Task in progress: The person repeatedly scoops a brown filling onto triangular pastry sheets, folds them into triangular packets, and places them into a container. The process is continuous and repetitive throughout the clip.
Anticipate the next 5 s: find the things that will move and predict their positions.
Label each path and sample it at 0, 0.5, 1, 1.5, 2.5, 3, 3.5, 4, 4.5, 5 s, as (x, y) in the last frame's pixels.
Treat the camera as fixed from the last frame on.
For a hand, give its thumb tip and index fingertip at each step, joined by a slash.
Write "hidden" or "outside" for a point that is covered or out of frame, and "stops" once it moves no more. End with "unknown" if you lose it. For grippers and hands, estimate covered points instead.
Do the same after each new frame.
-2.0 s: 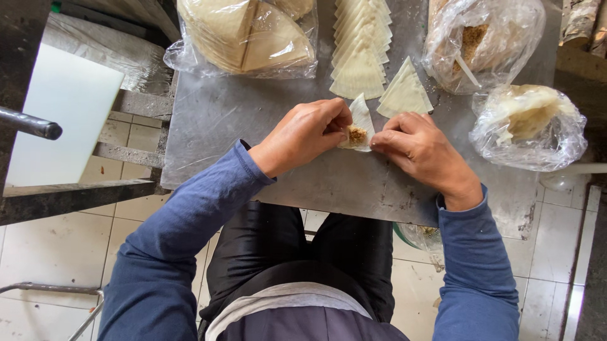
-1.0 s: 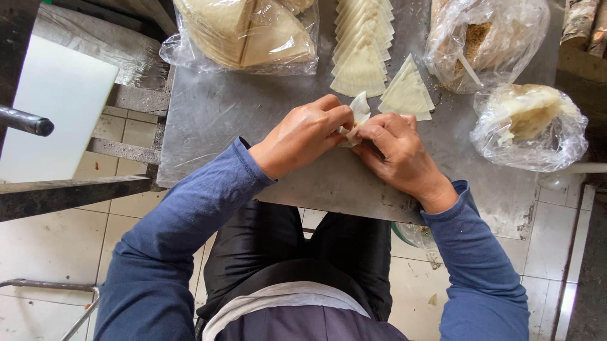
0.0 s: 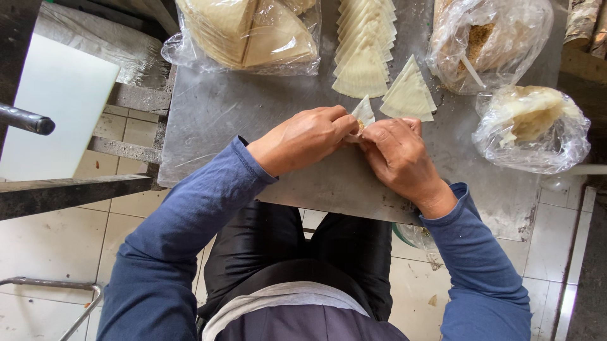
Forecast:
triangular pastry sheet with brown filling: (359, 125) (362, 118) (364, 116) (361, 113) (361, 114) (361, 113) (360, 119) (361, 115) (501, 219) (446, 235)
left hand: (344, 141)/(347, 129) (353, 121)/(353, 115) (351, 134)/(354, 121) (354, 122)/(352, 110) (348, 113)/(349, 106) (353, 115)/(349, 109) (344, 114)/(353, 105) (352, 116)/(353, 107) (338, 91)/(339, 79) (341, 80)/(329, 75)
right hand: (363, 142)/(364, 137) (368, 125)/(369, 113) (367, 131)/(366, 122) (361, 129)/(364, 122) (361, 123)/(366, 110) (361, 123)/(366, 115) (355, 137)/(365, 102) (361, 123)/(365, 108) (497, 227)/(508, 219) (447, 231)/(452, 229)

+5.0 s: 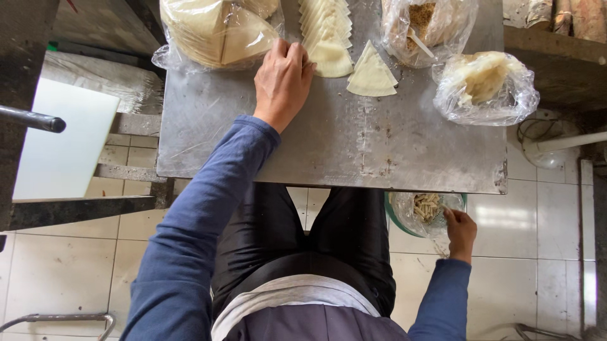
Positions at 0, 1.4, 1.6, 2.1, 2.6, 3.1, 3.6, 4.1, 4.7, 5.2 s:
triangular pastry sheet: (329, 59) (350, 45) (335, 70) (336, 92) stops
small white plastic spoon: (420, 45) (420, 45) (420, 45) (421, 39) (425, 35) (430, 31) (417, 34) (434, 38) (337, 84) (334, 88)
left hand: (313, 64)/(301, 61) (319, 49)/(317, 49) (323, 66)/(315, 60) (321, 88)/(314, 71) (321, 89)/(316, 74) (321, 90)/(314, 76) (319, 90)/(314, 75) (316, 92)/(310, 78) stops
right hand: (445, 206)/(450, 205) (351, 66)/(348, 55) (340, 94)/(334, 81) (427, 40)/(434, 36) (443, 15)/(443, 15) (443, 34)/(443, 31) (428, 34)/(426, 32) (448, 45)/(448, 41) (355, 91)/(352, 85) (357, 101)/(348, 92)

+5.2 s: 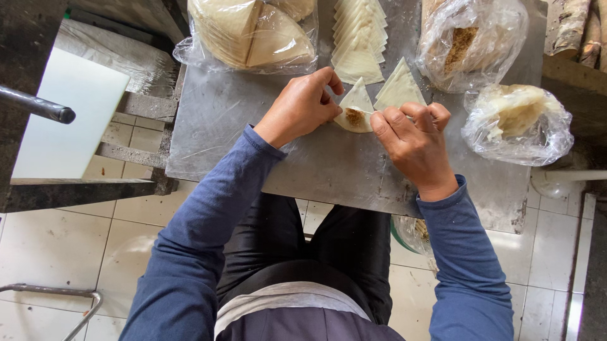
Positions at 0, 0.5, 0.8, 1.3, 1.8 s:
small white plastic spoon: (365, 114) (486, 68) (460, 66) stops
left hand: (339, 111)/(335, 92) (342, 111)/(340, 95) (345, 113)/(347, 98) (350, 118)/(348, 110) (348, 121)/(350, 114)
right hand: (383, 126)/(377, 117) (502, 76)/(498, 73) (413, 109)/(415, 100) (374, 130)/(376, 120) (374, 130)/(376, 121)

